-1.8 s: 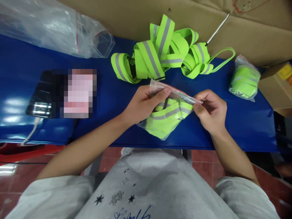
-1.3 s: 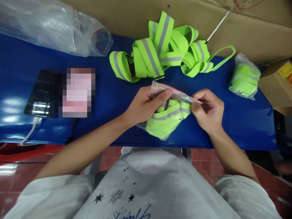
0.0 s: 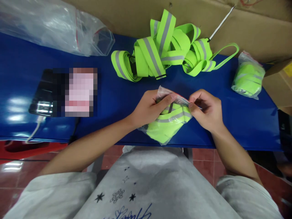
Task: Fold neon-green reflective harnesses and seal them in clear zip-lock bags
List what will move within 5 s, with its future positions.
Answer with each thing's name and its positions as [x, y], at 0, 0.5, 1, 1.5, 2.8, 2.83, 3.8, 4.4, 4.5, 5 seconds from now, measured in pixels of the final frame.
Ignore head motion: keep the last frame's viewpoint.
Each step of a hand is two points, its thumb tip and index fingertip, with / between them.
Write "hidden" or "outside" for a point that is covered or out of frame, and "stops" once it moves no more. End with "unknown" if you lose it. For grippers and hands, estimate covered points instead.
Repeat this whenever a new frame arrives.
clear zip-lock bag with folded green harness: [168, 118] [167, 118] [167, 119] [167, 121] [169, 125] [169, 125] [169, 125] [169, 127] stops
left hand: [180, 94]/[183, 102] [181, 95]/[181, 103] [181, 96]/[180, 105] [182, 99]/[182, 106] [180, 101]/[176, 105] [180, 101]/[176, 105] [181, 101]/[179, 104] [183, 106]/[180, 107] [182, 103]/[178, 104] [179, 100]/[176, 104]
right hand: [188, 106]/[192, 107] [187, 107]/[189, 108] [188, 107]/[188, 109] [187, 109]/[188, 109] [184, 110]/[185, 110] [184, 110]/[185, 110] [183, 109]/[185, 109] [182, 109]/[185, 110] [182, 109]/[184, 110] [179, 109]/[183, 110]

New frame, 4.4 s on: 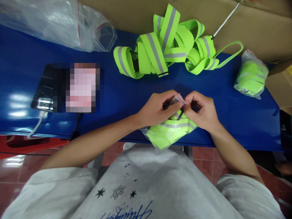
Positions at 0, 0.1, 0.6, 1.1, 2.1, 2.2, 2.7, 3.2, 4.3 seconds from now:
clear zip-lock bag with folded green harness: [171, 125] [171, 125] [170, 125] [169, 125] [178, 111] [188, 102] [220, 62] [259, 65] [248, 69]
neon-green reflective harness with black buckle: [202, 55] [202, 55] [202, 55] [202, 55] [202, 55] [202, 55] [202, 55] [202, 55] [181, 104]
left hand: [185, 104]/[182, 105] [185, 100]/[181, 102] [181, 98]/[178, 102] [182, 102]/[178, 102] [184, 104]/[183, 86] [184, 115]/[181, 83] [183, 100]/[182, 73] [178, 99]/[180, 99] [177, 105]/[182, 82]
right hand: [184, 107]/[187, 108] [184, 107]/[186, 108] [181, 107]/[185, 108] [180, 106]/[183, 107] [199, 89]/[198, 94] [211, 81]/[206, 88] [216, 77]/[220, 67] [257, 66]/[276, 55] [171, 106]/[177, 72]

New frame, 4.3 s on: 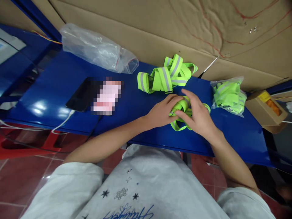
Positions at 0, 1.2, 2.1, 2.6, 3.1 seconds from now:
neon-green reflective harness with black buckle: [182, 113] [180, 119] [179, 121] [172, 124] [173, 126]
left hand: [179, 115]/[183, 98] [182, 123]/[186, 94] [184, 120]/[185, 94] [179, 94]/[174, 97] [176, 91]/[172, 85]
right hand: [175, 113]/[180, 91] [190, 102]/[185, 109] [189, 100]/[186, 97] [177, 112]/[183, 96] [179, 111]/[183, 101]

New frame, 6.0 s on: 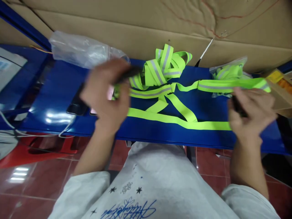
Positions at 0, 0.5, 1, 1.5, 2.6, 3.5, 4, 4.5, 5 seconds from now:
neon-green reflective harness with black buckle: [176, 103] [176, 104] [176, 105] [177, 105] [176, 105] [183, 106] [183, 111] hidden [176, 116]
left hand: [143, 86]/[147, 70] [167, 97]/[173, 95] [172, 102]/[171, 100] [171, 99]/[175, 100] [173, 104]/[179, 102] [178, 128]/[183, 90] [173, 136]/[179, 104] unknown
right hand: [219, 106]/[221, 91] [184, 105]/[179, 89] [184, 105]/[178, 90] [184, 106]/[178, 90] [180, 107]/[175, 89] [198, 119]/[185, 108] [202, 112]/[195, 112] unknown

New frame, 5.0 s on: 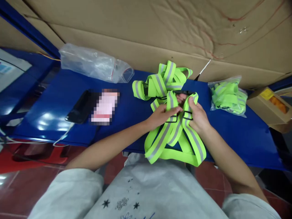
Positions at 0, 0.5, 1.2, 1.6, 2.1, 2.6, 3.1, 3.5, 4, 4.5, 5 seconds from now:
neon-green reflective harness with black buckle: [177, 128] [173, 126] [174, 128] [202, 121] [177, 130] [178, 127] [182, 127] [176, 127] [175, 122] [178, 122] [177, 124]
left hand: [182, 109]/[183, 110] [187, 120]/[182, 115] [185, 122]/[187, 117] [208, 122]/[229, 132] [180, 105]/[190, 112] [185, 113]/[186, 109] [184, 119]/[187, 121] [179, 114]/[193, 121] [180, 113]/[190, 114] [182, 119]/[188, 116] [178, 121]/[185, 100]
right hand: [189, 95]/[179, 96] [184, 108]/[176, 98] [185, 108]/[188, 97] [217, 96]/[237, 74] [187, 110]/[182, 102] [188, 111]/[186, 96] [187, 113]/[191, 103] [192, 116]/[186, 110] [198, 111]/[191, 97] [184, 115]/[190, 103] [187, 117]/[188, 109]

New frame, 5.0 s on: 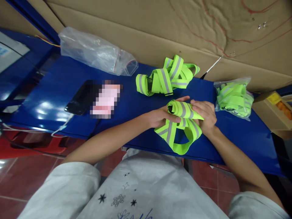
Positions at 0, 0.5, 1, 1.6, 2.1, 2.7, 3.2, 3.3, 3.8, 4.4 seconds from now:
neon-green reflective harness with black buckle: [181, 123] [178, 117] [178, 118] [167, 142] [178, 116] [186, 119] [183, 120] [183, 122] [182, 119] [186, 119]
left hand: [183, 121]/[191, 99] [176, 113]/[182, 94] [175, 118]/[181, 98] [173, 137]/[178, 116] [183, 119]/[193, 102] [193, 117]/[192, 107] [188, 112]/[183, 110] [184, 112]/[181, 111] [192, 112]/[188, 107] [185, 114]/[189, 116]
right hand: [191, 117]/[194, 108] [193, 119]/[191, 103] [180, 117]/[182, 103] [175, 139]/[175, 120] [182, 116]/[186, 105] [193, 113]/[197, 102] [187, 113]/[190, 101] [183, 112]/[189, 102] [189, 113]/[193, 100] [191, 113]/[194, 105]

